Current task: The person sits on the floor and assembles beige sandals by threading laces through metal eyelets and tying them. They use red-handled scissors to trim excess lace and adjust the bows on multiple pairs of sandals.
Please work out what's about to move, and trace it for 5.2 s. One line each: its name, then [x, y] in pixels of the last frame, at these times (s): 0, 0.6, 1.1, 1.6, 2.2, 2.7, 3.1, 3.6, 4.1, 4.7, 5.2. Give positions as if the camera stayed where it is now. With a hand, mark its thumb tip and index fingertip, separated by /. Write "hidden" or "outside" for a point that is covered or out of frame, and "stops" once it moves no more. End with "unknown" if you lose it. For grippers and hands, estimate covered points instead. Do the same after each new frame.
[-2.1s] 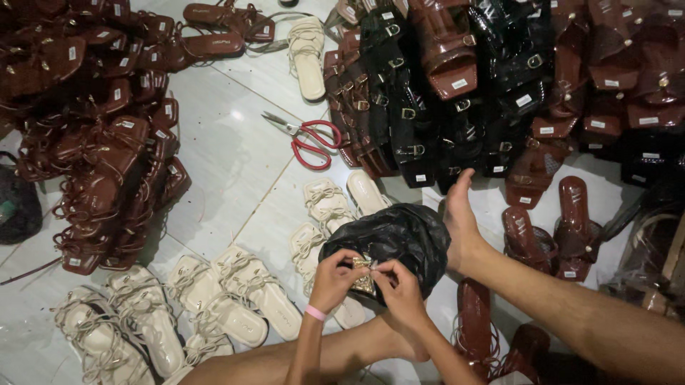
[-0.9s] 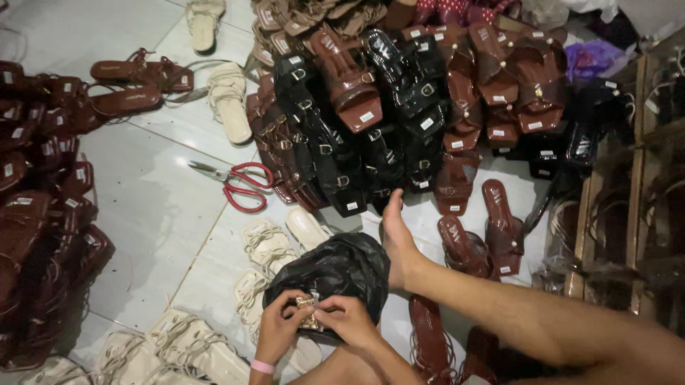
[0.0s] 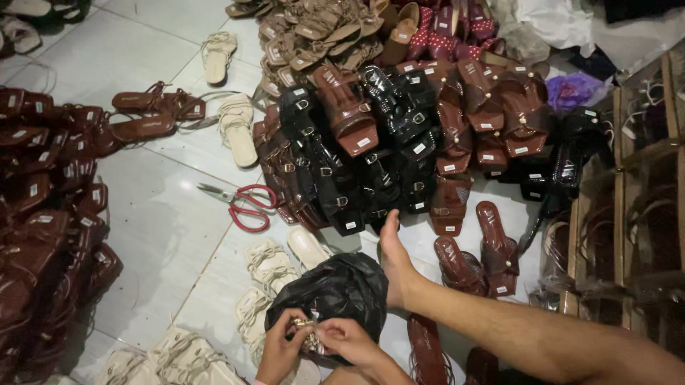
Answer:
right hand: [313, 329]/[309, 327] [316, 334]/[309, 323] [309, 333]/[306, 335] [309, 337]/[309, 333] [311, 318]/[304, 310] [315, 321]/[312, 316] [321, 324]/[318, 316] [313, 330]/[313, 323] stops

